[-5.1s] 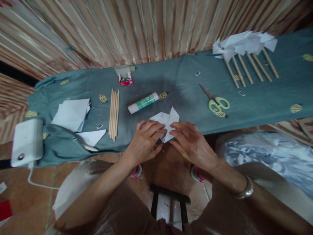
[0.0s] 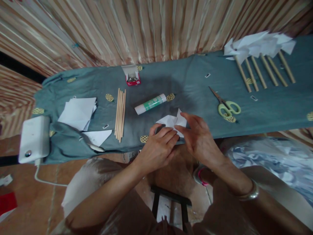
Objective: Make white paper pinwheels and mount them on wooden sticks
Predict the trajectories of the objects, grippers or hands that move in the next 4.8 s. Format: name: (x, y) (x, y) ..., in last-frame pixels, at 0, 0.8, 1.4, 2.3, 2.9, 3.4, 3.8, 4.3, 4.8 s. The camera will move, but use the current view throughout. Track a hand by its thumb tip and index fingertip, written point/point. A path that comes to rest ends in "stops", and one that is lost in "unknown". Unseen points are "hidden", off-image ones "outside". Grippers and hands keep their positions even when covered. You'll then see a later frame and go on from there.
white paper pinwheel: (175, 123) (172, 125) (173, 122) (165, 128) (172, 131) (166, 133) (154, 129) (94, 110) (68, 108)
left hand: (175, 149)/(180, 138) (159, 132)/(160, 130) (166, 128)/(166, 123) (170, 132)/(167, 125) (175, 135)/(170, 123) (169, 137)/(164, 126) (156, 132)/(152, 121) (92, 111)/(93, 105) (64, 108)/(67, 108)
right hand: (183, 132)/(174, 129) (179, 136)/(172, 130) (180, 132)/(173, 127) (175, 143)/(168, 130) (172, 132)/(177, 114) (165, 135)/(172, 117) (172, 119)/(170, 113) (136, 82)/(131, 83) (131, 80)/(131, 79)

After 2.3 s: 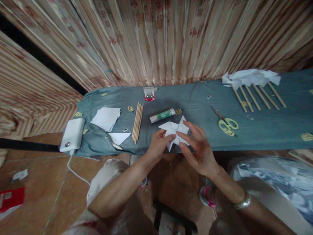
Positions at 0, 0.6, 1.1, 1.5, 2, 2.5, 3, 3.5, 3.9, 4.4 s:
white paper pinwheel: (175, 133) (180, 135) (175, 136) (167, 132) (128, 115) (113, 112) (114, 113) (126, 110) (144, 111) (166, 114)
metal thumbtack: hidden hidden hidden hidden hidden hidden hidden (154, 98) (159, 110) hidden
left hand: (179, 135)/(176, 131) (182, 138)/(179, 130) (178, 138)/(174, 131) (169, 133)/(165, 126) (128, 115)/(127, 112) (111, 112)/(110, 113) (113, 113)/(112, 112) (125, 110)/(125, 107) (145, 112)/(143, 108) (167, 116)/(164, 110)
right hand: (182, 144)/(177, 133) (181, 135)/(185, 124) (175, 136)/(180, 125) (181, 125)/(179, 122) (154, 99)/(150, 99) (149, 97)/(149, 96) (148, 96)/(147, 96) (154, 97)/(154, 101) (163, 110)/(165, 112) (174, 122)/(171, 122)

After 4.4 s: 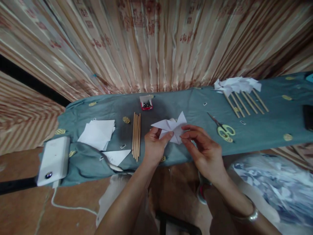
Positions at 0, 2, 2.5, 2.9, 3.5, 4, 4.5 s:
white paper pinwheel: (173, 129) (151, 133) (151, 127) (165, 130) (170, 129) (177, 128) (182, 129)
metal thumbtack: hidden hidden hidden (193, 136) (185, 129) (195, 131) (190, 135)
left hand: (175, 132)/(170, 125) (151, 134)/(145, 128) (152, 128)/(147, 124) (168, 131)/(162, 125) (172, 130)/(168, 124) (179, 130)/(175, 125) (183, 132)/(180, 125)

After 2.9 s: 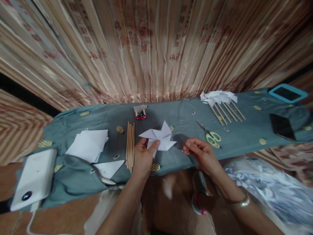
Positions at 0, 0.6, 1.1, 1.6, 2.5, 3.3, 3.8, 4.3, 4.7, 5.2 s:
white paper pinwheel: (159, 139) (163, 138) (170, 137) (175, 138) (176, 140) (176, 141) (176, 141) (176, 141) (178, 142) (179, 145)
metal thumbtack: (185, 144) (178, 137) (186, 139) (182, 143) (178, 143) (179, 144) (179, 144) (179, 144) (179, 145) (180, 146)
left hand: (161, 140)/(156, 134) (166, 139)/(161, 133) (172, 138)/(168, 134) (175, 140)/(172, 134) (180, 142)/(174, 135) (179, 144)/(175, 138) (178, 145)/(176, 138) (179, 144)/(175, 140) (183, 145)/(177, 140) (182, 146)/(179, 144)
right hand: (185, 145)/(183, 147) (180, 140)/(178, 140) (188, 137)/(188, 136) (185, 146)/(182, 145) (181, 145)/(180, 143) (181, 145)/(180, 143) (180, 145)/(180, 145) (180, 144)/(181, 143) (181, 145)/(183, 129) (181, 146)/(182, 131)

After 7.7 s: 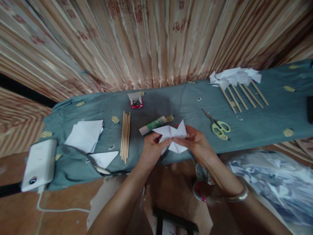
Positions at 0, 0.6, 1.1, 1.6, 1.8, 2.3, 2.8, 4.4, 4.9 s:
white paper pinwheel: (173, 138) (177, 133) (180, 132) (182, 136) (183, 146) (169, 161) (165, 153) (162, 149) (161, 149)
wooden stick: (129, 135) (129, 135) (129, 138) (136, 139) (158, 181) (165, 175) (165, 172) hidden hidden
metal thumbtack: (173, 139) (177, 133) (180, 133) (183, 137) (185, 147) hidden hidden hidden hidden
left hand: (175, 139)/(171, 133) (135, 127)/(137, 125) (129, 131)/(129, 131) (138, 137)/(138, 138) (159, 171)/(160, 175) (164, 167)/(169, 170) (162, 165)/(170, 175) unknown
right hand: (173, 139)/(175, 130) (178, 134)/(179, 125) (180, 134)/(181, 124) (184, 138)/(182, 125) (185, 148)/(185, 138) (173, 159)/(173, 157) (173, 154)/(168, 149) (174, 147)/(164, 142) (174, 147)/(165, 143)

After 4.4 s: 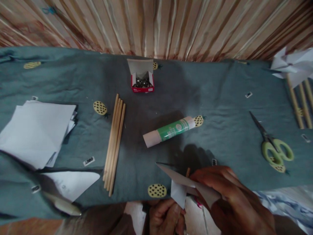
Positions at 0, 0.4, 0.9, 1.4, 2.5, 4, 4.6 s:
white paper pinwheel: (186, 186) (185, 186) (186, 185) (188, 178) (190, 190) (184, 172) (185, 173)
right hand: (212, 187)/(196, 179) (211, 186)/(196, 180) (213, 183)/(195, 178) (195, 177)/(197, 173) unknown

